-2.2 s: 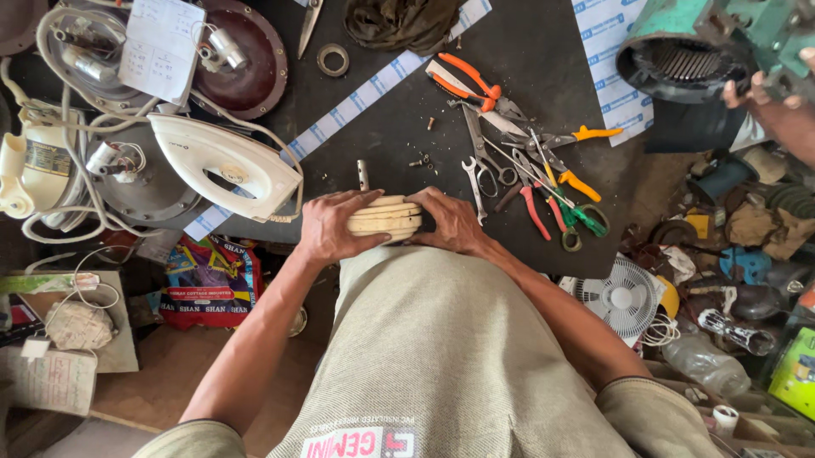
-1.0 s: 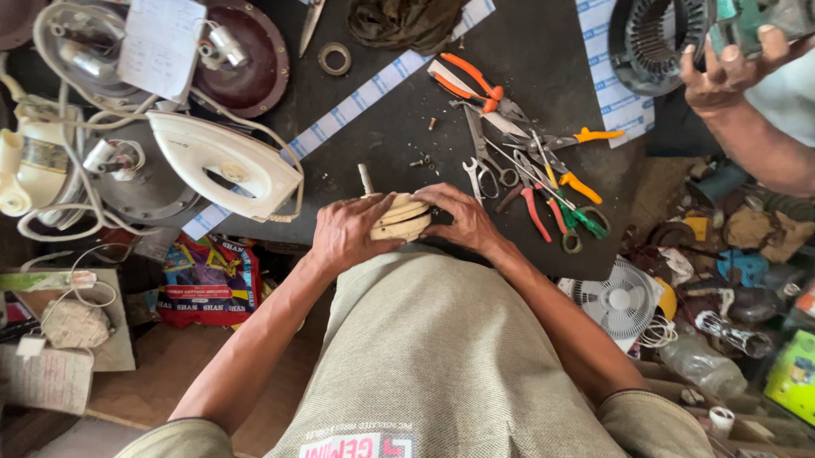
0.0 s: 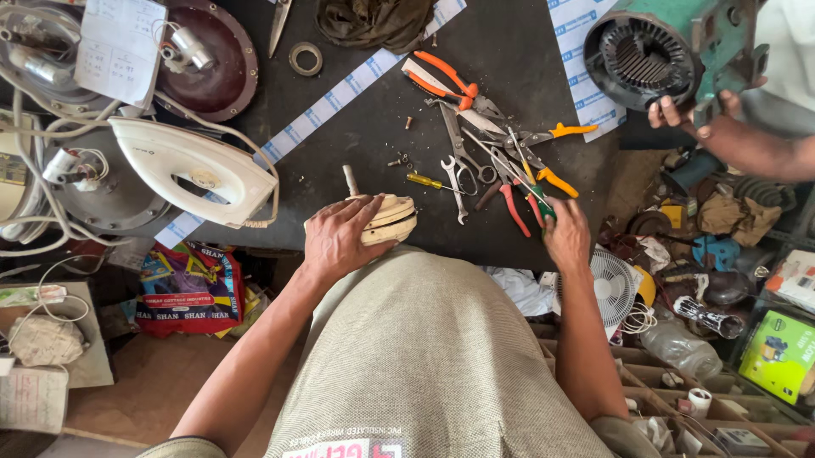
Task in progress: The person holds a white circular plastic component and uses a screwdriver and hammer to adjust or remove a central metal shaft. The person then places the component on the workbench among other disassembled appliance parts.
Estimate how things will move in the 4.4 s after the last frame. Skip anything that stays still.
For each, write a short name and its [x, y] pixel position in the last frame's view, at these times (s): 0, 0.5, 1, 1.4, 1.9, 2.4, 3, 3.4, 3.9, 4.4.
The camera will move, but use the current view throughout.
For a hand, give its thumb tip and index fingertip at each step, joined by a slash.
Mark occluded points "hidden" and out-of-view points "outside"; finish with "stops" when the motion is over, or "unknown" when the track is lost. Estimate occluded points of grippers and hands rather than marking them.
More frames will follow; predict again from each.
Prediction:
long green-handled screwdriver: [528, 186] [526, 225] [459, 207] [433, 229] [431, 243] [437, 245] [418, 255] [416, 253] [434, 250] [461, 239]
right hand: [549, 216]/[550, 198] [519, 206]/[519, 201] [478, 214]/[472, 186] [459, 226]/[449, 222] [444, 245]/[438, 221] [452, 251]/[450, 224] [442, 239]/[448, 213] [433, 245]/[430, 218] [441, 243]/[440, 214] [460, 239]/[467, 212]

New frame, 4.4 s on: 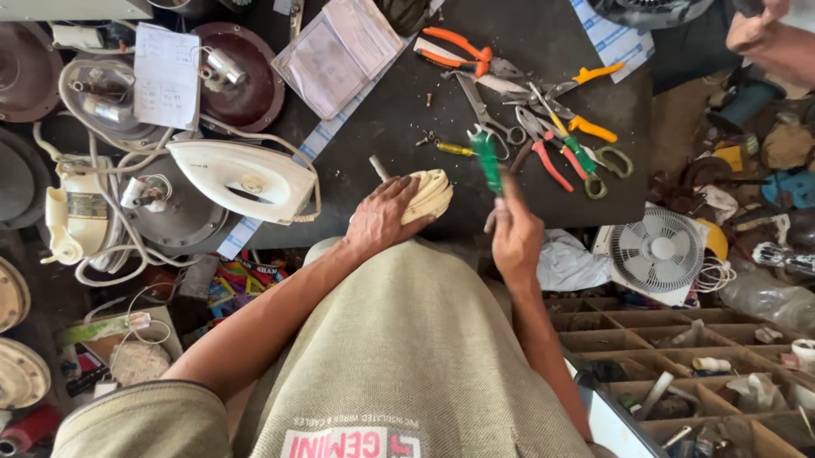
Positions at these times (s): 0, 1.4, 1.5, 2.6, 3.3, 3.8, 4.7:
long green-handled screwdriver: [498, 191] [470, 197] [457, 205] [506, 198] [505, 134] stops
left hand: [430, 221]/[416, 179] [426, 224]/[421, 182] [428, 225]/[423, 181] [428, 221]/[423, 181] [437, 216]/[429, 178] [445, 211]/[435, 174] [451, 205]/[437, 175]
right hand: [501, 202]/[503, 174] [483, 210]/[485, 181] [478, 211]/[473, 182] [495, 209]/[502, 175] [510, 157]/[504, 126] [433, 133]/[434, 124] [444, 198]/[441, 184]

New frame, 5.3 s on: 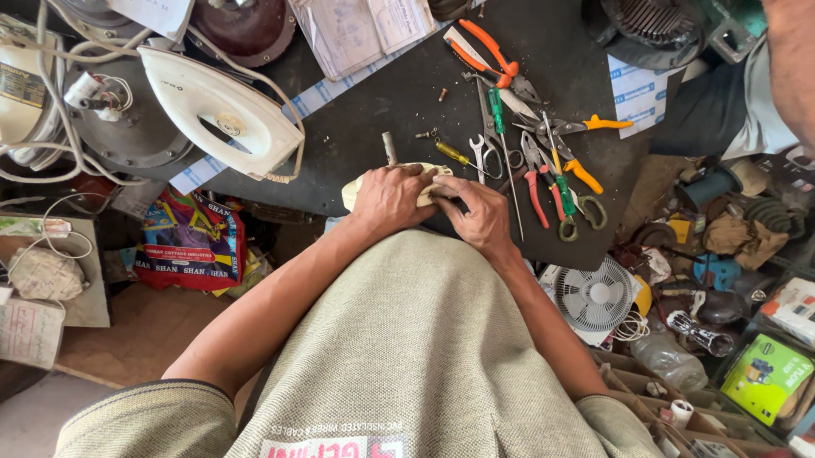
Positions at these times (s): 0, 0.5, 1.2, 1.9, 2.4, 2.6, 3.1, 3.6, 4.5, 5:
left hand: [435, 207]/[434, 171] [433, 206]/[432, 172] [430, 206]/[432, 176] [433, 202]/[434, 173] [433, 200]/[431, 179] [431, 203]/[435, 173] [435, 204]/[437, 171] [427, 201]/[435, 174] [415, 208]/[414, 166] [433, 203]/[424, 167]
right hand: [436, 198]/[438, 175] [436, 201]/[432, 176] [435, 198]/[440, 191] [438, 193]/[445, 191] [440, 195]/[442, 183] [439, 195]/[442, 188] [440, 194]/[443, 190] [436, 193]/[442, 190] [492, 154]/[493, 142] [448, 167]/[448, 142]

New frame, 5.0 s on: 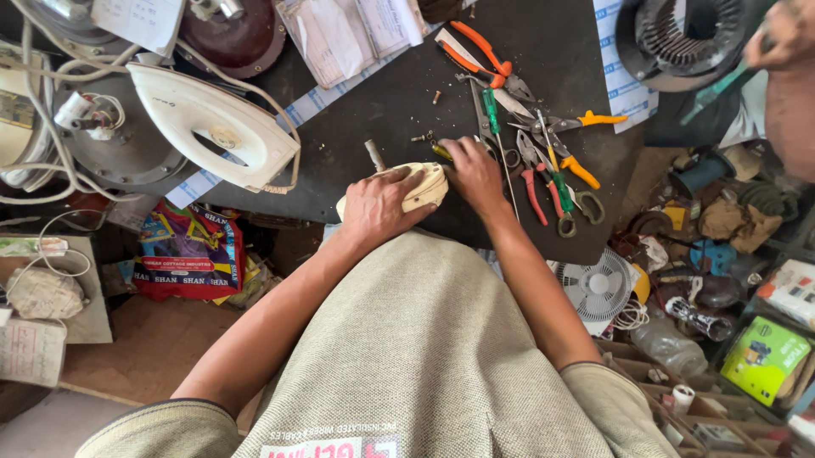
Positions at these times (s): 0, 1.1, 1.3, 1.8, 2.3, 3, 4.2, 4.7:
small yellow-handled screwdriver: [450, 156] [459, 194] [460, 195] [457, 203] [457, 203] [462, 197] [459, 202] [469, 180]
right hand: [447, 170]/[446, 146] [465, 197]/[474, 182] [467, 200]/[474, 184] [456, 209]/[471, 210] [452, 207]/[469, 209] [447, 195]/[467, 191] [441, 207]/[463, 202] [465, 182]/[475, 181]

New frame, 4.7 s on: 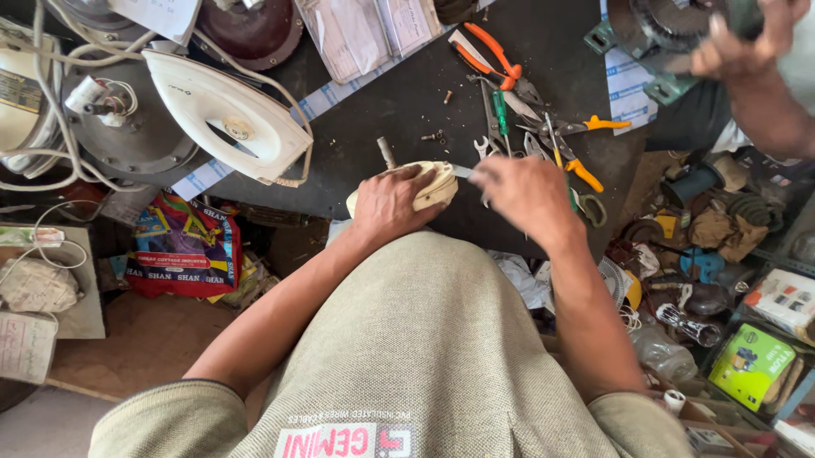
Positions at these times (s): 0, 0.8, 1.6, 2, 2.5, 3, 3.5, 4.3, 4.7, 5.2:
cream round fan motor housing with metal shaft: [405, 190] [367, 203] [366, 205] [372, 210] [387, 192] [385, 194] [381, 199] [375, 200] stops
left hand: [443, 205]/[436, 168] [404, 221]/[386, 172] [376, 229]/[364, 187] [374, 237]/[367, 189] [411, 216]/[400, 160] [404, 219]/[390, 175] [403, 226]/[389, 177] [401, 228]/[382, 178] [405, 224]/[385, 176] [406, 220]/[385, 174]
right hand: [478, 178]/[487, 178] [408, 221]/[399, 183] [396, 226]/[385, 183] [409, 226]/[398, 184] [411, 215]/[413, 171] [521, 175]/[529, 160] [523, 116]/[533, 83] [522, 66]/[532, 51] outside outside

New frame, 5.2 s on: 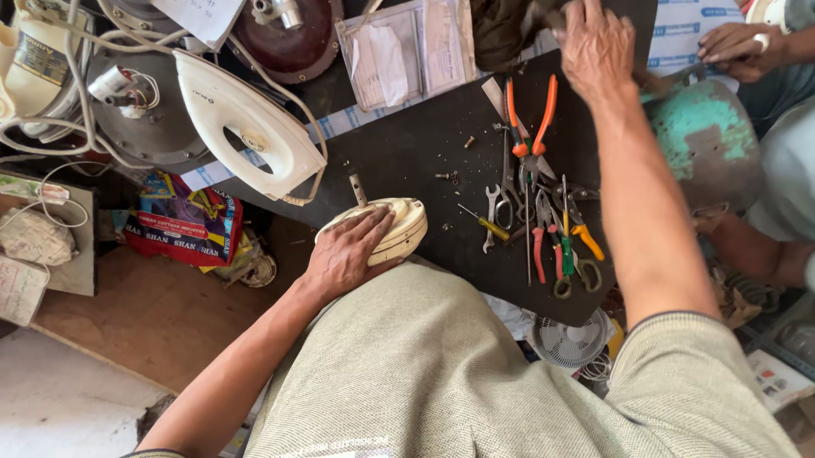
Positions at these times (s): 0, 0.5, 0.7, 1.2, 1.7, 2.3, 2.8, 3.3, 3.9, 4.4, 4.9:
wooden-handled hammer: [569, 25] [463, 221] [461, 228] [470, 221] [481, 224] [473, 242] [455, 239] [474, 246] [464, 231] [458, 199] [459, 186]
left hand: [401, 262]/[390, 211] [398, 261]/[386, 209] [397, 260]/[387, 209] [398, 259]/[388, 206] [398, 255]/[389, 206] [397, 255]/[387, 205] [397, 255]/[387, 207] [398, 256]/[387, 207] [398, 256]/[384, 203] [399, 250]/[390, 195] [389, 252]/[387, 187]
right hand: [566, 32]/[574, 20] [467, 221]/[459, 226] [464, 231]/[459, 238] [472, 228]/[466, 219] [470, 223]/[462, 211] [459, 238]/[452, 223] [455, 237]/[454, 225] [457, 241]/[457, 221] [456, 236]/[466, 222] [436, 231]/[455, 187] [396, 244]/[400, 193]

